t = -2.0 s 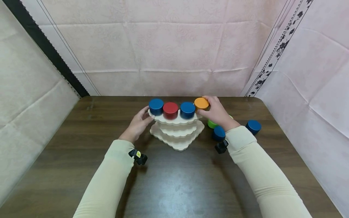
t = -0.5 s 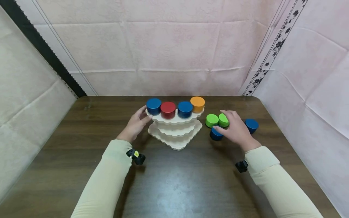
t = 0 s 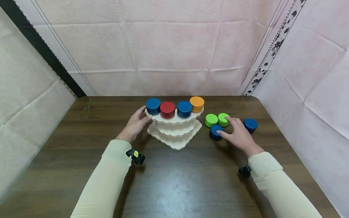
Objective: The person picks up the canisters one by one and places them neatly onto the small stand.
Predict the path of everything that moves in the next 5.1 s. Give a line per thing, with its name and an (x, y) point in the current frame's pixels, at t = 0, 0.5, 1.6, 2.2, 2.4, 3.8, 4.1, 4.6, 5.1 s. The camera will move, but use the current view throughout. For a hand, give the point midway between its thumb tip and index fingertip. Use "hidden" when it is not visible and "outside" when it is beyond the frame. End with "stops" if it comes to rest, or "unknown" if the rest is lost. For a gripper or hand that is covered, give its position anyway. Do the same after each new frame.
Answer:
blue canister: (216, 133) (216, 133) (217, 132) (217, 132) (217, 131) (204, 126) (201, 124) stops
right hand: (220, 124) (220, 127) (215, 131) (215, 131) (216, 130) (202, 125) (199, 124) (198, 123) (197, 122)

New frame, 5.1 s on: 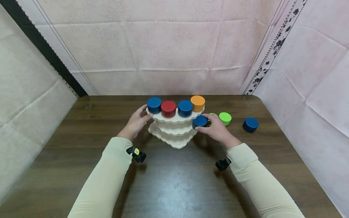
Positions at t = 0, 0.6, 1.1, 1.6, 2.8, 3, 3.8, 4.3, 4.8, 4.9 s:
blue canister: (200, 123) (197, 123) (195, 122) stops
right hand: (198, 121) (194, 122) (191, 123) (191, 121) (199, 123) (204, 122) (226, 119) (237, 119) (244, 120) (246, 120)

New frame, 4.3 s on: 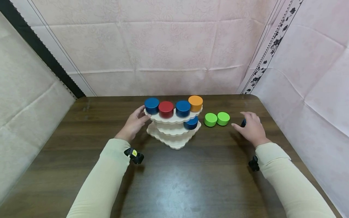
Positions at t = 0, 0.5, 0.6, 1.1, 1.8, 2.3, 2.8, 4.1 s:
blue canister: (244, 123) (244, 123) (248, 122) (249, 123) (250, 124) (244, 124) (235, 124) (213, 127)
right hand: (236, 119) (243, 119) (244, 119) (248, 121) (248, 123) (241, 123) (233, 122) (213, 126)

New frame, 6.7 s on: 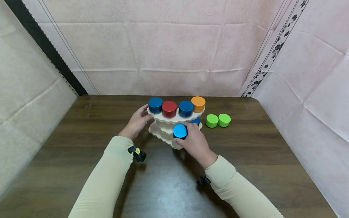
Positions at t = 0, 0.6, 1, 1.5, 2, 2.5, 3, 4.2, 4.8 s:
blue canister: (180, 132) (180, 131) (179, 132) (176, 131) (173, 128) stops
right hand: (178, 132) (177, 132) (177, 132) (174, 131) (174, 130) (174, 130) (181, 130) (213, 122) (222, 118)

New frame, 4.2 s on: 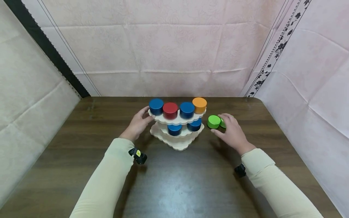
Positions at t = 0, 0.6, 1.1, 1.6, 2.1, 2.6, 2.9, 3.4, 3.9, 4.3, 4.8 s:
green canister: (223, 123) (223, 123) (223, 123) (227, 121) (228, 120) (228, 120) (227, 121) (227, 124) (221, 127) (214, 129) (206, 130)
right hand: (214, 123) (224, 119) (226, 121) (226, 120) (227, 120) (228, 120) (226, 122) (226, 124) (220, 128) (214, 129) (206, 130)

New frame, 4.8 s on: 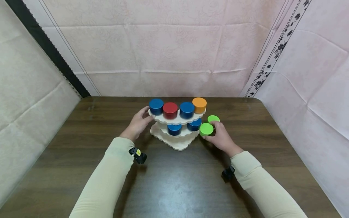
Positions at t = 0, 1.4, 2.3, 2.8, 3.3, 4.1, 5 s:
green canister: (206, 130) (198, 131) stops
right hand: (206, 130) (196, 129) (197, 129) (205, 127) (212, 123) stops

